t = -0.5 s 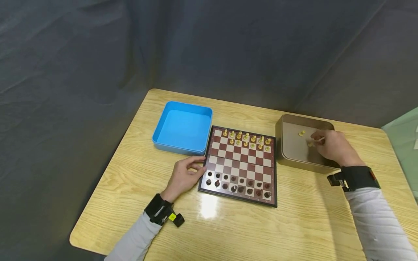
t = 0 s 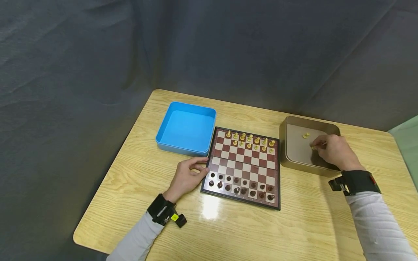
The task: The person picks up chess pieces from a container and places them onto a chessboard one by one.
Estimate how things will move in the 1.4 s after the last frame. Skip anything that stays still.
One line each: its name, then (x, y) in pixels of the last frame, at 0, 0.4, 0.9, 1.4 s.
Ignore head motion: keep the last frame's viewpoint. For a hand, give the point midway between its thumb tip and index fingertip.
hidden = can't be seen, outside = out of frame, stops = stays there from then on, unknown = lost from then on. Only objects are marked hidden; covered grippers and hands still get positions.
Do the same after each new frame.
gold chess pawn: (313, 148) (315, 147) (316, 138) (285, 133)
right hand: (321, 148) (323, 147) (322, 138) (292, 134)

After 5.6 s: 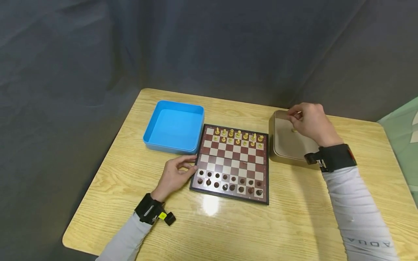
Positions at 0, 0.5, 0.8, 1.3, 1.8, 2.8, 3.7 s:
gold chess rook: (293, 130) (293, 130) (293, 130) hidden hidden hidden (222, 124)

